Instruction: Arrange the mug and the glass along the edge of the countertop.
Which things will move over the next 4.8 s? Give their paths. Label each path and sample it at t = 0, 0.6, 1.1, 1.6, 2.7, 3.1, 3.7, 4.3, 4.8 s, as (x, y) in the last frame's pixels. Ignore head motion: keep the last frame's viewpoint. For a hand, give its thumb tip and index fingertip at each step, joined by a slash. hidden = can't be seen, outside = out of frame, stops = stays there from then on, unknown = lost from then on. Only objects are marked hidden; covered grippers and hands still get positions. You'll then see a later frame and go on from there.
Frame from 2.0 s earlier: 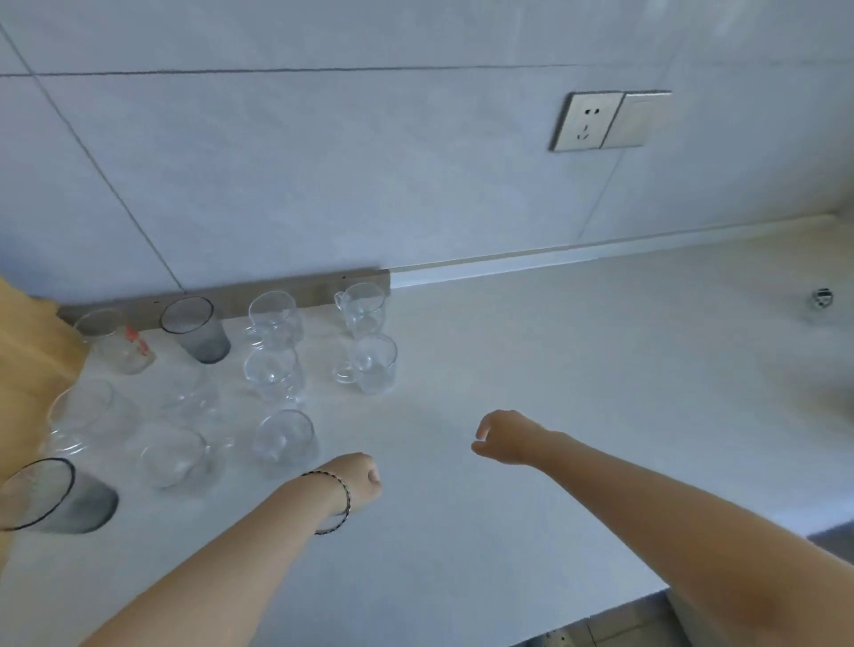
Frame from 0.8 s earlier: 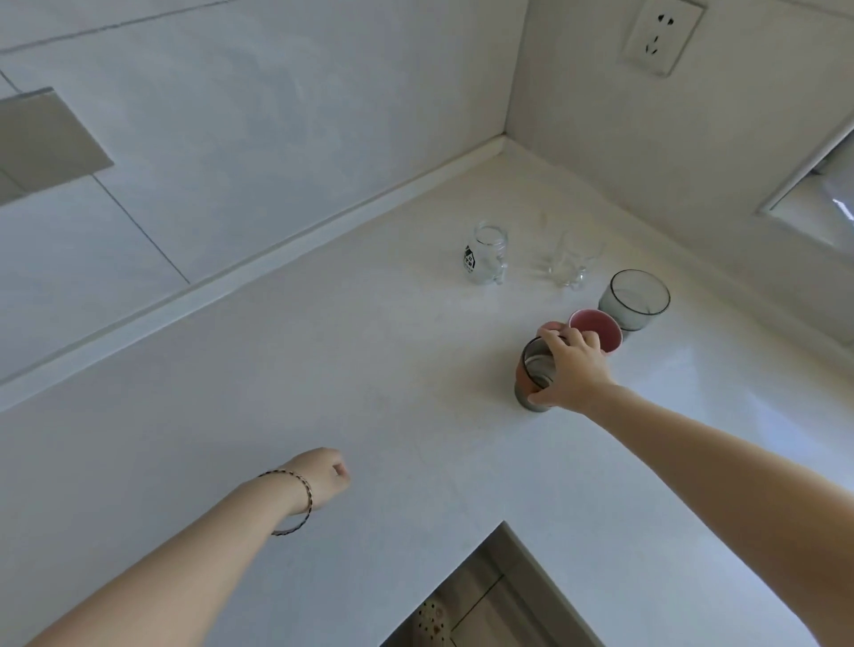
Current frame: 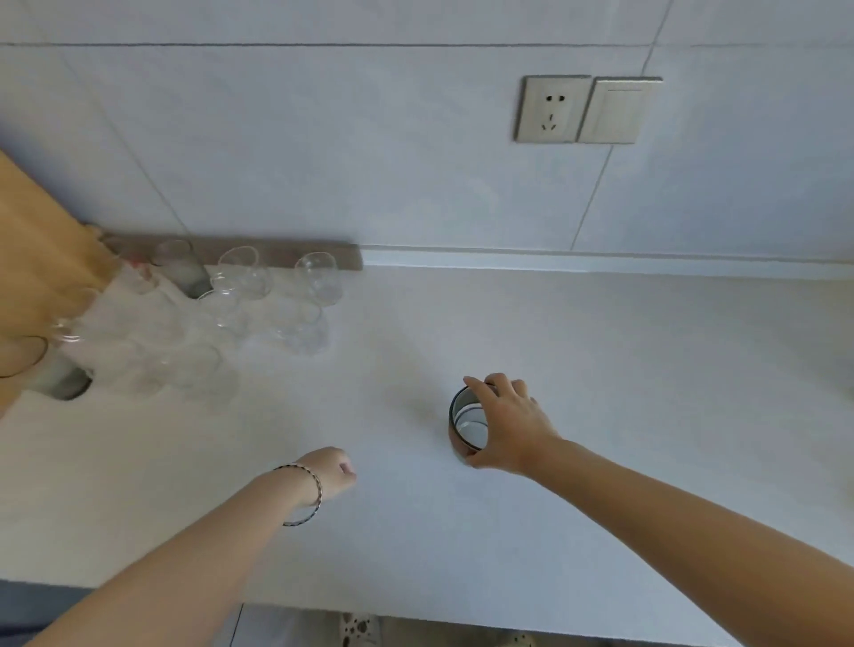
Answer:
smoky glass with orange sleeve: (471, 420) (269, 373) (281, 378) stops
pink mug: outside outside outside outside outside (607, 461) (210, 474) outside outside
left hand: (340, 475)/(342, 474) (166, 472)/(164, 481) (264, 442)/(254, 440) (551, 453)/(552, 461) (663, 477)/(672, 490) (419, 505)/(423, 515) (6, 574)/(21, 584) outside outside
right hand: (454, 445)/(463, 373) (254, 398)/(274, 338) (372, 432)/(392, 410) (761, 551)/(772, 539) outside (598, 483)/(607, 426) (169, 502)/(197, 442) outside outside/(38, 407)

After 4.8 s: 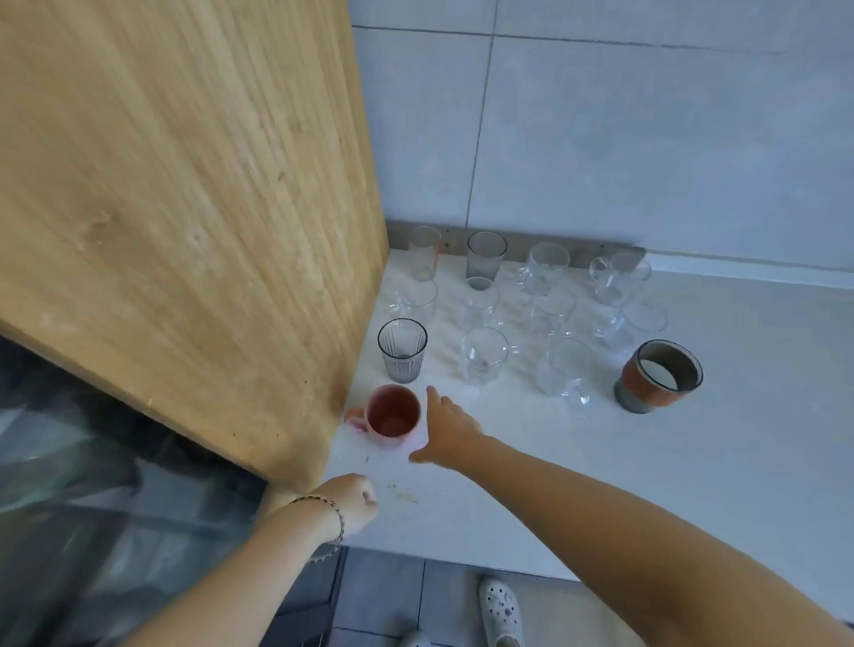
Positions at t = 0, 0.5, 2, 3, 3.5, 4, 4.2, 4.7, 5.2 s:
wide smoky grey glass: outside outside outside outside (789, 504) (532, 425) (482, 418) stops
left hand: (364, 499)/(367, 501) (636, 467)/(641, 479) outside outside (660, 626)/outside (491, 498)/(503, 512) (454, 488)/(456, 499) (481, 490)/(488, 501) (815, 486)/(820, 498)
right hand: (410, 456)/(430, 391) (791, 514)/(785, 500) outside outside (845, 555)/(788, 455) (555, 460)/(533, 381) (496, 452)/(485, 376) (566, 475)/(564, 439) outside

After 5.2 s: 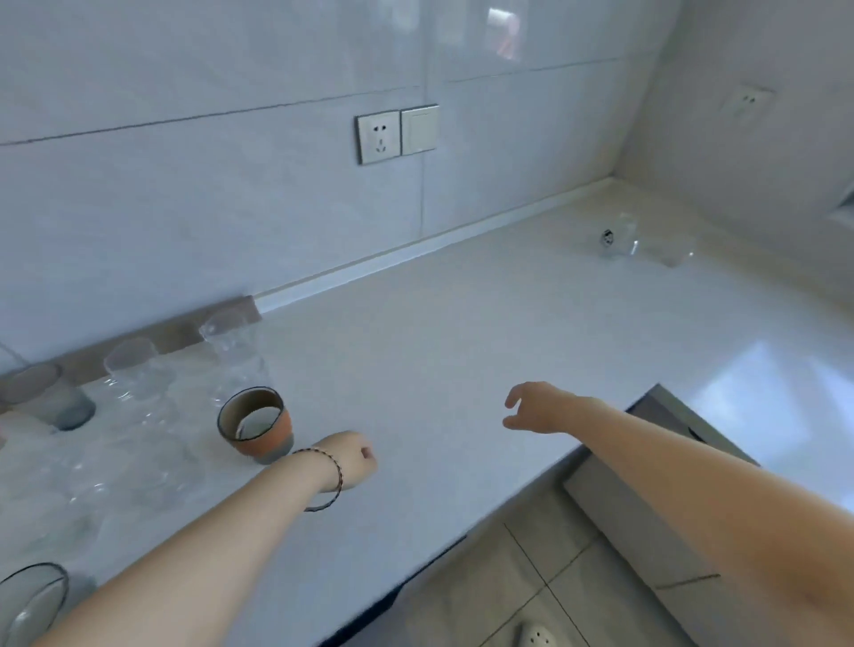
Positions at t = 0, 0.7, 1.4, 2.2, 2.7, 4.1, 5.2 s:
clear glass mug with thick base: (677, 248) (677, 248) (678, 242) (650, 273) (508, 357) (192, 547) (192, 547)
left hand: (365, 457)/(367, 466) (565, 325)/(572, 329) (574, 271)/(575, 274) (551, 300)/(549, 309) (403, 449)/(402, 457) (158, 618)/(173, 620) (548, 291)/(549, 301)
right hand: (503, 419)/(506, 404) (695, 311)/(691, 308) (679, 238)/(697, 217) (659, 273)/(655, 247) (518, 368)/(501, 326) (200, 553)/(225, 485) (636, 269)/(633, 266)

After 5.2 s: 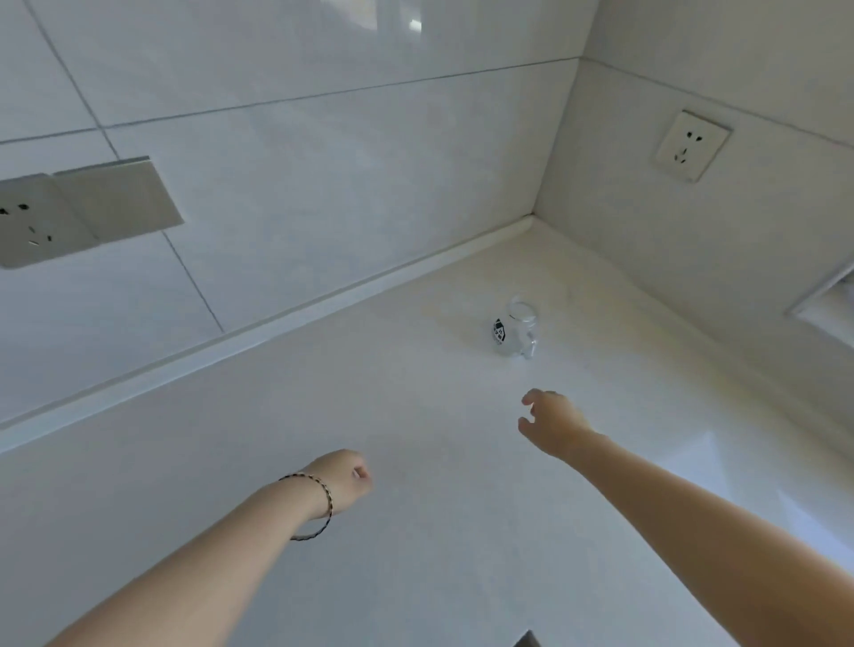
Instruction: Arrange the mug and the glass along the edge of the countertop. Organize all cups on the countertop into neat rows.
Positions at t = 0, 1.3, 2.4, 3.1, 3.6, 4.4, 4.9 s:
glass mug with black logo: (515, 331) (344, 500) outside outside stops
left hand: (364, 473)/(370, 483) outside outside unknown
right hand: (521, 417)/(523, 401) (316, 533)/(342, 461) outside outside outside outside outside

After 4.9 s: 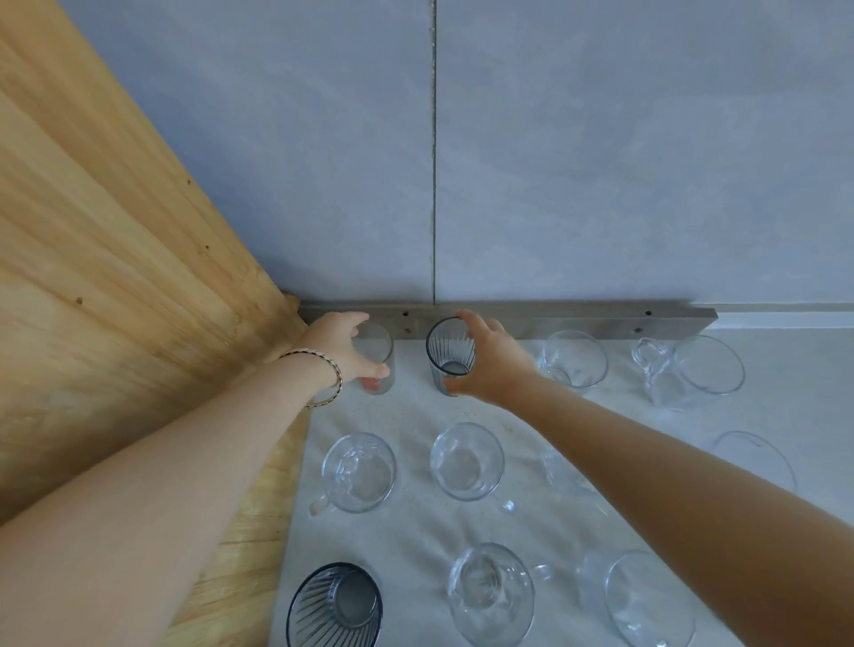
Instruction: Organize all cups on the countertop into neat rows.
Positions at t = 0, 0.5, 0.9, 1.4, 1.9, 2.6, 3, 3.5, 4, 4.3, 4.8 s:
clear glass mug: (694, 371) (694, 371) (680, 373) (669, 366) (662, 346) (676, 355) stops
clear glass cup with handle: (358, 472) (358, 472) (358, 472) (358, 472) (358, 472) (358, 472) (360, 468) (367, 442) (361, 448) (366, 441) (361, 456)
clear glass cup with handle: (467, 462) (467, 462) (467, 462) (467, 462) (467, 462) (467, 462) (453, 456) (462, 438) (453, 447) (459, 448) (464, 454)
clear faceted glass mug: (563, 470) (563, 470) (563, 470) (563, 470) (563, 470) (563, 470) (563, 470) (563, 470) (563, 470) (563, 470) (599, 453)
clear glass mug: (750, 460) (750, 460) (750, 460) (750, 460) (750, 460) (750, 460) (750, 460) (750, 460) (750, 460) (750, 460) (728, 465)
left hand: (390, 370)/(364, 310) (475, 330)/(454, 258) (581, 396)/(597, 326) (598, 383)/(557, 318) (602, 369)/(554, 308) (423, 407)/(428, 379) (393, 508)/(342, 436) (420, 435)/(347, 410) (417, 441)/(346, 417) (418, 433)/(337, 404) (654, 496)/(572, 405)
right hand: (447, 381)/(456, 307) (547, 343)/(552, 286) (664, 356)/(702, 330) (650, 388)/(674, 322) (641, 346)/(688, 325) (620, 398)/(621, 369) (445, 504)/(454, 411) (441, 475)/(474, 400) (431, 487)/(466, 410) (430, 497)/(490, 399) (698, 476)/(777, 428)

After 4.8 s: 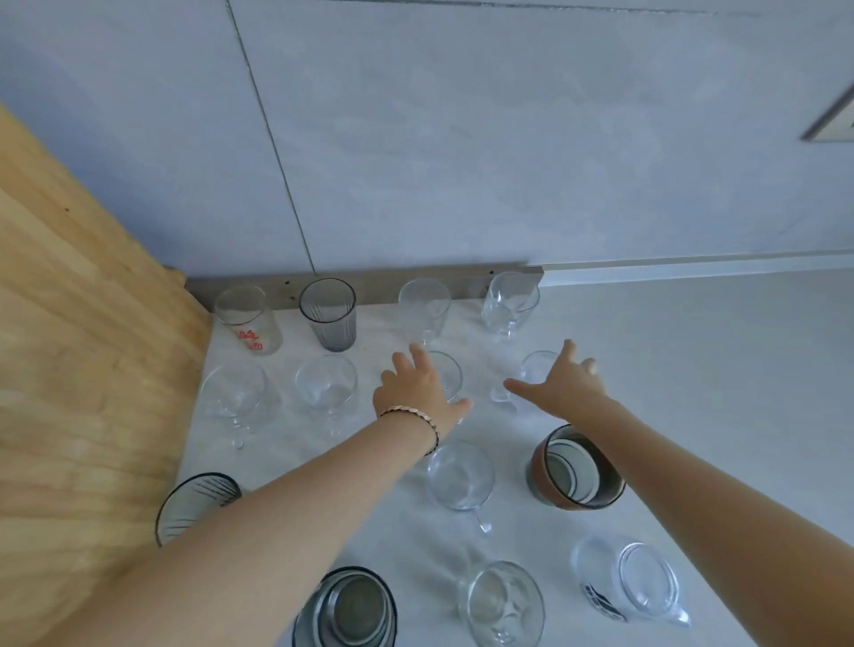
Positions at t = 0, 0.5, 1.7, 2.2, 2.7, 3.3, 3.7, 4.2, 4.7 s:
smoky glass with orange sleeve: (574, 470) (574, 470) (574, 470) (574, 470) (574, 470) (574, 470) (569, 472) (549, 469) (568, 467)
clear glass mug: (535, 376) (515, 376) (530, 378) stops
ribbed grey tumbler: (196, 504) (196, 504) (196, 504) (207, 516) (214, 500) (214, 508) stops
clear glass mug with patterned base: (342, 486) (342, 486) (342, 486) (320, 492) (324, 487) (327, 494) stops
wide clear glass cup with handle: (460, 476) (460, 476) (460, 476) (460, 476) (460, 476) (460, 476) (469, 474) (466, 491) (457, 495)
left hand: (467, 397)/(412, 339) (455, 402)/(433, 338) (236, 531)/(191, 456) (244, 528)/(195, 460) (249, 521)/(203, 455) (428, 509)/(387, 426) (493, 499)/(452, 432) (485, 522)/(462, 447) (368, 553)/(328, 472)
right hand: (507, 383)/(568, 345) (505, 399)/(511, 332) (347, 528)/(328, 428) (271, 530)/(343, 454) (291, 528)/(345, 461) (499, 463)/(518, 420) (555, 504)/(586, 418) (532, 505)/(575, 425) (480, 565)/(491, 487)

